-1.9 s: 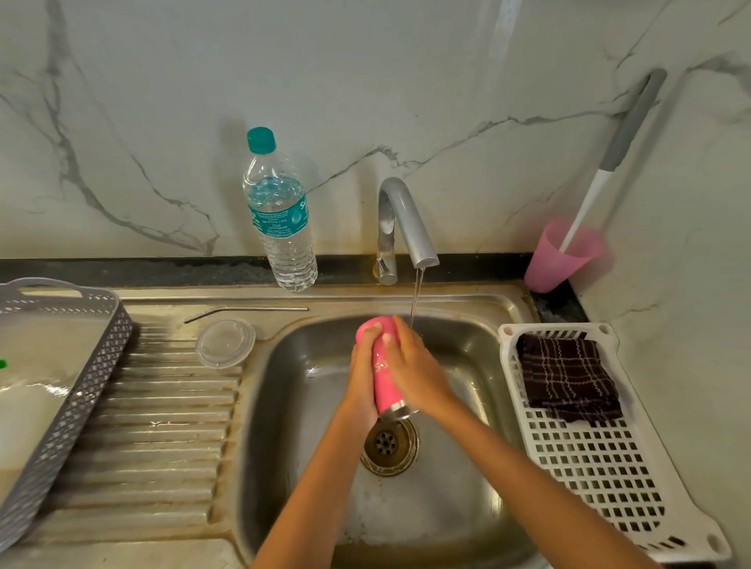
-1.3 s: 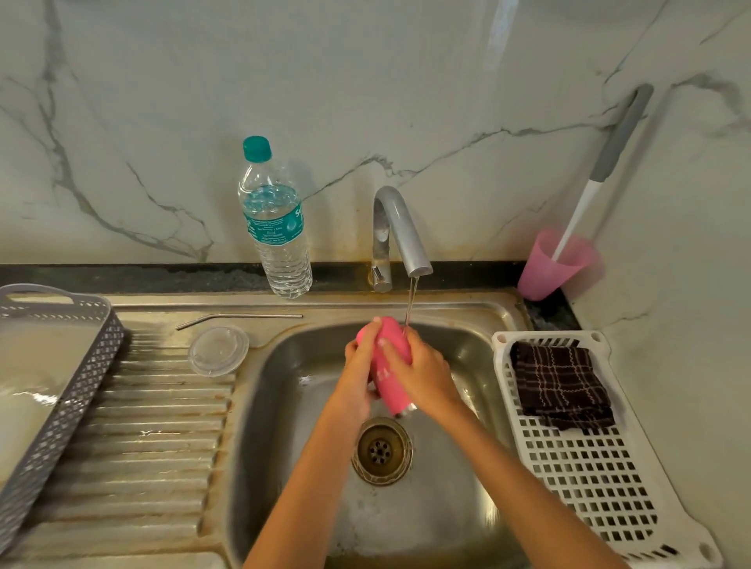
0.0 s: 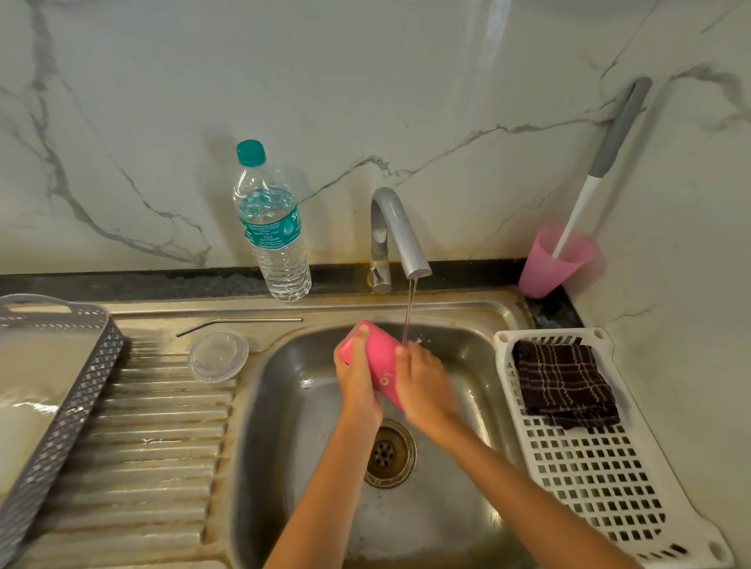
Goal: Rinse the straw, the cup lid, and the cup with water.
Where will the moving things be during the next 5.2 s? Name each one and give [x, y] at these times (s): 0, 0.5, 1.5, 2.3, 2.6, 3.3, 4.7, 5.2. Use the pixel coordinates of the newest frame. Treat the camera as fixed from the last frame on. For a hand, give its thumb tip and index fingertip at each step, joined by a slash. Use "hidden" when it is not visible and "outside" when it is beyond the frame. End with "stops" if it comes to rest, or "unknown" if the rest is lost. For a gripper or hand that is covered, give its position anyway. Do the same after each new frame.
pink tumbler cup: [379, 363] [376, 365] [371, 363] [375, 359] [372, 355] [370, 361] [381, 376] [392, 376]
left hand: [367, 330]/[360, 337] [361, 333]/[360, 339] [353, 340]/[367, 357] [347, 340]/[353, 342] [344, 336]/[352, 339] [347, 337]/[355, 339] [374, 337]/[380, 358] [379, 332]/[368, 344]
right hand: [405, 345]/[400, 352] [393, 342]/[396, 341] [371, 392]/[374, 370] [356, 376]/[363, 373] [348, 346]/[357, 356] [349, 400]/[346, 384] [384, 343]/[378, 352] [377, 409]/[386, 352]

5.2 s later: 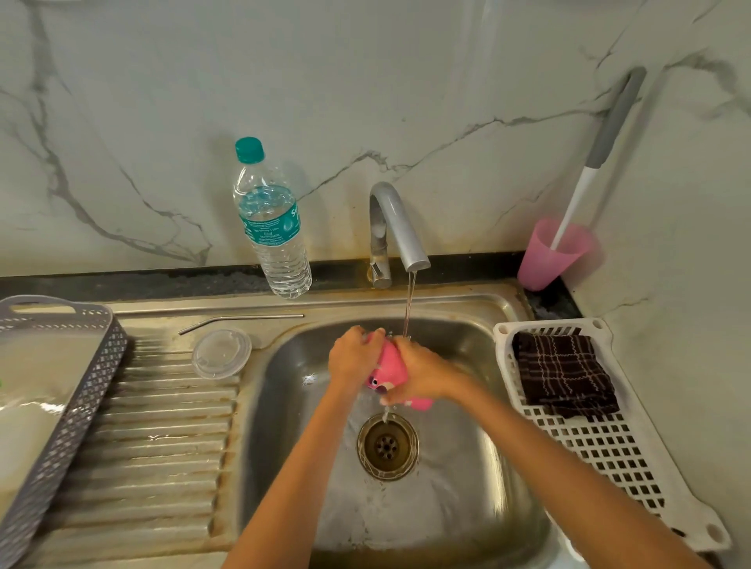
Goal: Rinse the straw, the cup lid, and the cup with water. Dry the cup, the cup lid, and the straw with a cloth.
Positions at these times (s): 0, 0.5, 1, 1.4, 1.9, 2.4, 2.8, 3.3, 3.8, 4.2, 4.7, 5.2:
pink tumbler cup: [393, 370] [409, 365] [392, 362] [378, 367] [345, 381] [202, 390] [174, 402] stops
left hand: [379, 326]/[369, 339] [425, 337]/[413, 343] [377, 335]/[380, 346] [337, 360]/[336, 346] [336, 391]/[328, 358] [184, 414]/[172, 380] [151, 416]/[137, 388] [144, 446]/[144, 454] [355, 344]/[356, 345] [357, 319]/[358, 319] [361, 317]/[363, 319] [352, 333]/[354, 335]
right hand: [379, 402]/[387, 346] [380, 381]/[405, 341] [371, 394]/[404, 337] [371, 393]/[397, 343] [328, 406]/[349, 340] [207, 424]/[212, 357] [175, 428]/[190, 365] [215, 414]/[229, 359] [395, 334]/[392, 329] [381, 269]/[386, 259] [379, 269]/[380, 264] [385, 321]/[384, 299]

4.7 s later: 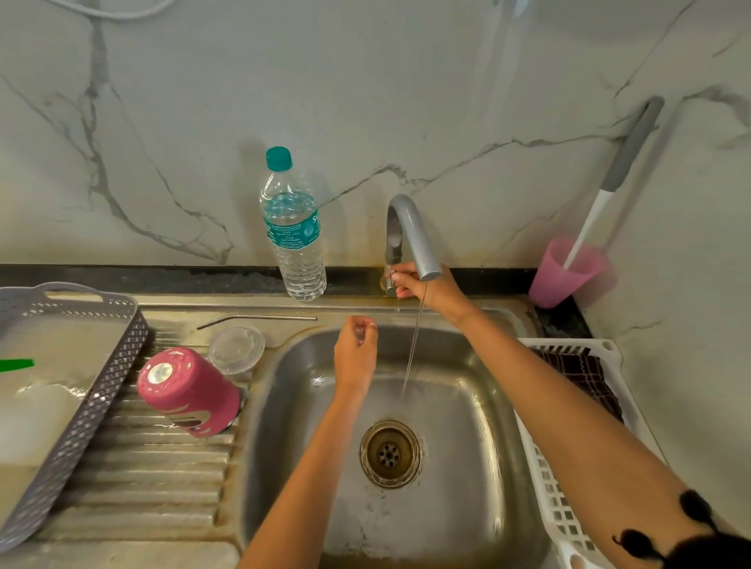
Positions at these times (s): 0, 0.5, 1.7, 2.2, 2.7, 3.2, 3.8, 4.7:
pink tumbler cup: [190, 392] [190, 392] [234, 387] [401, 380] [421, 373] [421, 369] [412, 371] [409, 380]
dark checked cloth: [584, 379] [584, 379] [584, 379] [584, 379] [581, 386] [487, 366] [427, 357] [428, 345]
left hand: [372, 323]/[374, 325] [363, 338]/[364, 340] [266, 399]/[219, 363] [425, 381]/[396, 351] [429, 361]/[418, 349] [424, 348]/[422, 350] [414, 348]/[416, 348] [412, 354]/[420, 359]
right hand: [392, 278]/[394, 273] [396, 328]/[396, 307] [305, 389]/[290, 368] [503, 359]/[496, 345] [542, 390]/[551, 360] [484, 363]/[488, 326] [426, 343]/[436, 317] [429, 333]/[428, 319]

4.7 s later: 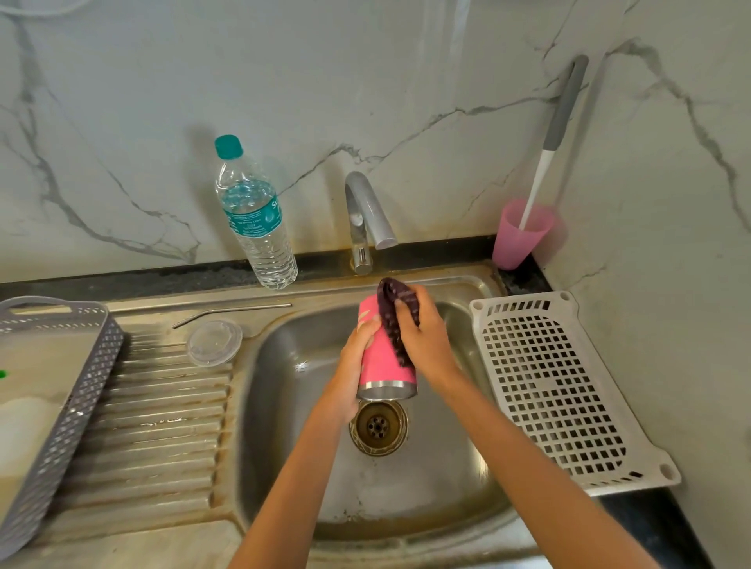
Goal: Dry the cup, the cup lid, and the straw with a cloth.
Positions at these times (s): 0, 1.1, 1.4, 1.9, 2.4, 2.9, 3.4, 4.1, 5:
pink tumbler cup: [383, 348] [377, 348] [369, 349] [365, 350] [348, 339] [362, 348] [360, 347] [366, 356] [345, 353]
dark checked cloth: [397, 314] [392, 310] [382, 330] [391, 340] [387, 354] [386, 335] [384, 328] [384, 323] [373, 351]
left hand: [382, 324]/[391, 328] [378, 319]/[372, 316] [376, 325]/[364, 313] [370, 327]/[369, 327] [344, 316]/[347, 320] [353, 325]/[379, 332] [339, 324]/[372, 327] [352, 324]/[376, 333] [335, 322]/[365, 333]
right hand: [396, 302]/[393, 289] [400, 308]/[395, 285] [394, 323]/[382, 299] [398, 326]/[391, 307] [366, 337]/[373, 324] [380, 320]/[383, 306] [375, 311]/[379, 304] [376, 307]/[379, 303] [363, 342]/[361, 320]

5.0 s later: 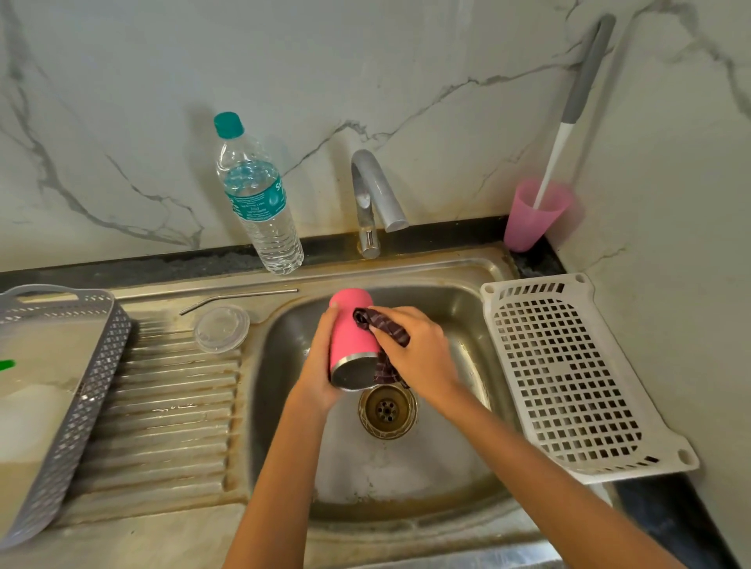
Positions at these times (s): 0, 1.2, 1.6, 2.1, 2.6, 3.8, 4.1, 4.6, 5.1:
pink tumbler cup: [354, 339] [354, 344] [356, 346] [355, 345] [354, 348] [338, 353] [239, 358] [164, 385] [164, 388]
dark checked cloth: [383, 337] [381, 333] [385, 319] [388, 320] [369, 319] [373, 318] [350, 333] [343, 339] [347, 342]
left hand: [343, 307]/[374, 318] [346, 316]/[365, 323] [386, 345]/[358, 309] [382, 359]/[357, 299] [379, 345]/[357, 306] [369, 367]/[331, 311] [280, 364]/[208, 326] [205, 382]/[115, 370] [258, 382]/[178, 364]
right hand: [373, 327]/[371, 305] [371, 317]/[373, 304] [384, 311]/[383, 289] [379, 306]/[375, 286] [372, 335]/[364, 310] [356, 298]/[362, 295] [336, 308]/[341, 303] [332, 313]/[339, 305] [334, 318]/[343, 311]

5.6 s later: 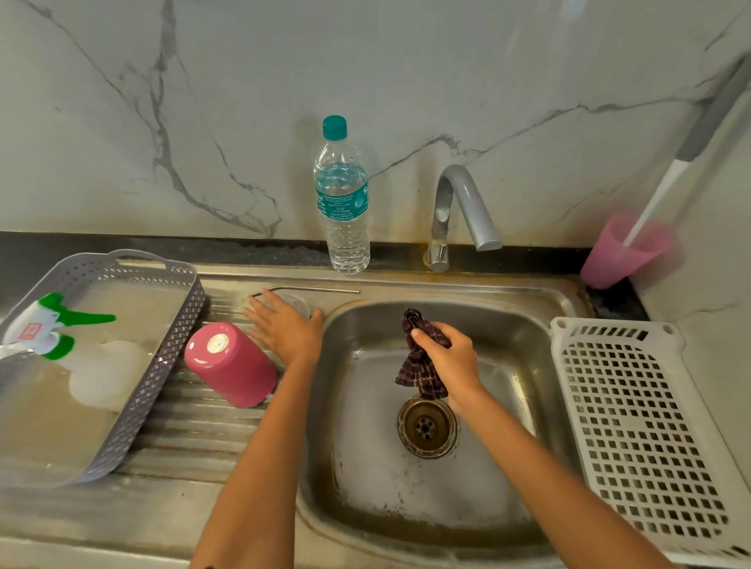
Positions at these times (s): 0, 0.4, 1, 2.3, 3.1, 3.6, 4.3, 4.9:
dark checked cloth: [420, 353] [431, 355] [472, 381] [433, 383] [435, 375] [433, 400] [414, 394] [418, 375]
clear round cup lid: [282, 309] [347, 336] [405, 376] [413, 400] [413, 393] [389, 365] [390, 366] [391, 371]
left hand: [316, 308]/[259, 293] [343, 308]/[349, 311] [377, 337]/[397, 354] [405, 360]/[425, 374] [400, 356]/[413, 367] [369, 353]/[400, 352] [378, 342]/[405, 358] [392, 344]/[408, 361]
right hand: [415, 328]/[419, 326] [426, 329]/[428, 327] [465, 350]/[470, 347] [439, 397]/[422, 367] [431, 369]/[426, 352] [420, 378]/[428, 372] [399, 378]/[405, 372] [406, 348]/[414, 347]

